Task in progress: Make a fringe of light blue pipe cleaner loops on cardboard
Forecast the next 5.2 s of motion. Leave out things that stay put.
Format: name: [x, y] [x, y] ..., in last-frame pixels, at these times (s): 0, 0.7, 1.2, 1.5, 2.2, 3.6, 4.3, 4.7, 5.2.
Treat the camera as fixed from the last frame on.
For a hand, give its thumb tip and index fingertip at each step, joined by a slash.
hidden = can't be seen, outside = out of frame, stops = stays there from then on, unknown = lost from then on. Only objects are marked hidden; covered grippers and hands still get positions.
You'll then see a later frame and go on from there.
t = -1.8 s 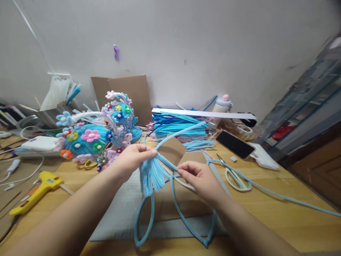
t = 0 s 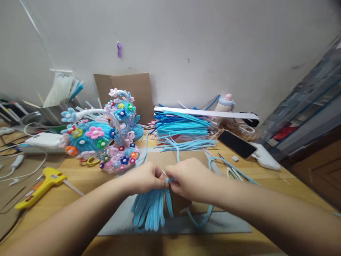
light blue pipe cleaner loop fringe: [151, 206] [149, 185] [146, 162] [145, 158] [136, 196] [144, 206] [135, 228] [133, 235] [145, 215]
small brown cardboard square: [178, 203] [167, 169] [166, 139] [169, 136] [188, 153] [175, 175] [183, 195] [184, 203] [178, 173]
left hand: [167, 185]/[158, 189] [160, 165]/[152, 171] [156, 140]/[148, 148] [154, 134]/[146, 143] [149, 151]/[140, 161] [157, 178]/[146, 187] [152, 195]/[142, 198] [151, 199]/[139, 203] [149, 177]/[148, 185]
right hand: [172, 182]/[173, 181] [175, 172]/[171, 166] [176, 161]/[170, 157] [181, 156]/[178, 162] [195, 204]/[180, 207] [191, 200]/[173, 188] [182, 237]/[185, 240] [181, 243]/[173, 239] [186, 198]/[179, 211]

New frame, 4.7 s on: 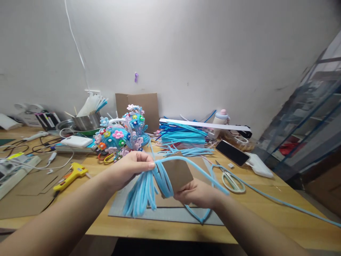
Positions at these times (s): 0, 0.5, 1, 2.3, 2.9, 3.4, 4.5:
light blue pipe cleaner loop fringe: [146, 188] [153, 181] [148, 191] [150, 209] [156, 184] [153, 177] [152, 216]
small brown cardboard square: [177, 175] [174, 158] [178, 171] [176, 203] [171, 165] [167, 159] [185, 216]
left hand: [157, 166]/[150, 172] [156, 158]/[155, 165] [156, 166]/[153, 173] [166, 192]/[160, 193] [163, 169]/[156, 175] [156, 160]/[152, 165] [172, 203]/[165, 202]
right hand: [174, 199]/[169, 201] [178, 173]/[174, 185] [178, 195]/[173, 202] [175, 186]/[173, 186] [177, 179]/[167, 170] [179, 175]/[170, 169] [177, 195]/[179, 198]

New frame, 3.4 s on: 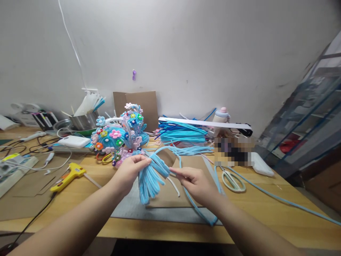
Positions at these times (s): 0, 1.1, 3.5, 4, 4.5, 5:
light blue pipe cleaner loop fringe: [151, 178] [150, 219] [147, 208] [149, 206] [151, 203] [152, 202]
small brown cardboard square: [166, 159] [184, 219] [175, 208] [182, 208] [179, 203] [175, 197]
left hand: [153, 161]/[150, 166] [170, 205]/[163, 205] [163, 194]/[158, 196] [164, 190]/[159, 192] [166, 190]/[162, 193] [166, 188]/[162, 190]
right hand: [178, 176]/[169, 170] [176, 196]/[177, 200] [180, 186]/[172, 194] [184, 185]/[177, 189] [178, 183]/[180, 195] [172, 187]/[172, 189]

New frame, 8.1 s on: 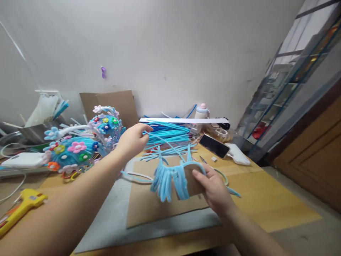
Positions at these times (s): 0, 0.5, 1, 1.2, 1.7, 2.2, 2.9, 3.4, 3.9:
light blue pipe cleaner loop fringe: [168, 180] [153, 189] [152, 188] [153, 190] [154, 190] [144, 190] [149, 184] [149, 185] [144, 186]
small brown cardboard square: [192, 181] [166, 188] [161, 187] [162, 191] [162, 189] [156, 171] [154, 150] [153, 154] [151, 155]
left hand: [151, 138]/[157, 136] [157, 187]/[156, 182] [155, 187]/[157, 187] [157, 189]/[158, 188] [155, 188]/[154, 191] [143, 172]/[144, 174] [147, 161]/[150, 165] [147, 165]/[150, 168] [145, 164]/[144, 171]
right hand: [194, 170]/[190, 168] [164, 186]/[160, 186] [157, 186]/[155, 186] [159, 187]/[157, 188] [162, 184]/[163, 184] [156, 187]/[158, 176] [159, 170]/[165, 155] [161, 171]/[165, 160] [163, 172]/[164, 165]

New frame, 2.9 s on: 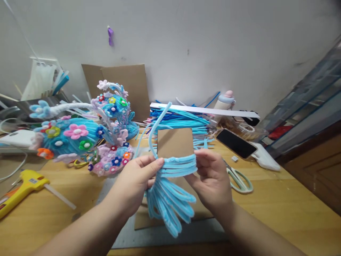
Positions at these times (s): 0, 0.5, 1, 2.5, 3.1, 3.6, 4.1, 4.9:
light blue pipe cleaner loop fringe: [169, 192] [167, 189] [159, 189] [170, 191] [168, 193] [165, 197] [169, 194] [166, 200]
small brown cardboard square: [175, 145] [171, 149] [167, 150] hidden hidden hidden hidden hidden
left hand: [166, 160]/[169, 164] [165, 163]/[167, 166] [161, 161]/[158, 169] [168, 186]/[170, 177] [168, 182]/[166, 185] [171, 183]/[170, 184] [171, 187]/[169, 188] [170, 184]/[168, 187]
right hand: [182, 172]/[194, 154] [181, 172]/[188, 159] [183, 172]/[184, 164] [170, 183]/[168, 181] [169, 187]/[168, 181] [171, 178]/[170, 177] [170, 182]/[168, 180] [170, 184]/[171, 184]

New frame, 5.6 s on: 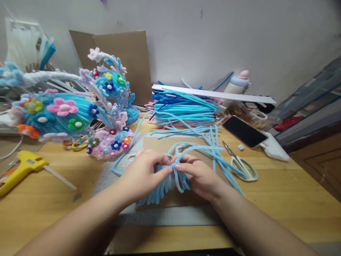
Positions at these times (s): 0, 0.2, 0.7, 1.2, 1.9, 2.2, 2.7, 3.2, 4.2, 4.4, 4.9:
light blue pipe cleaner loop fringe: [167, 183] [167, 184] [166, 187] [166, 191] [165, 189] [165, 189] [161, 186] [169, 182] [167, 184] [167, 184] [166, 181]
left hand: [172, 169]/[172, 169] [172, 169]/[172, 172] [173, 172]/[169, 175] [174, 171]/[172, 177] [172, 168]/[169, 174] [171, 167]/[169, 173] [173, 169]/[173, 168] [173, 169]/[172, 172] [171, 168]/[170, 171] [172, 168]/[169, 172] [172, 167]/[171, 168]
right hand: [176, 166]/[172, 162] [175, 167]/[171, 166] [174, 173]/[173, 171] [178, 173]/[175, 170] [175, 173]/[174, 168] [173, 171]/[173, 169] [175, 165]/[174, 164] [174, 170]/[173, 168] [172, 170]/[173, 169] [172, 169]/[173, 170] [175, 164]/[176, 163]

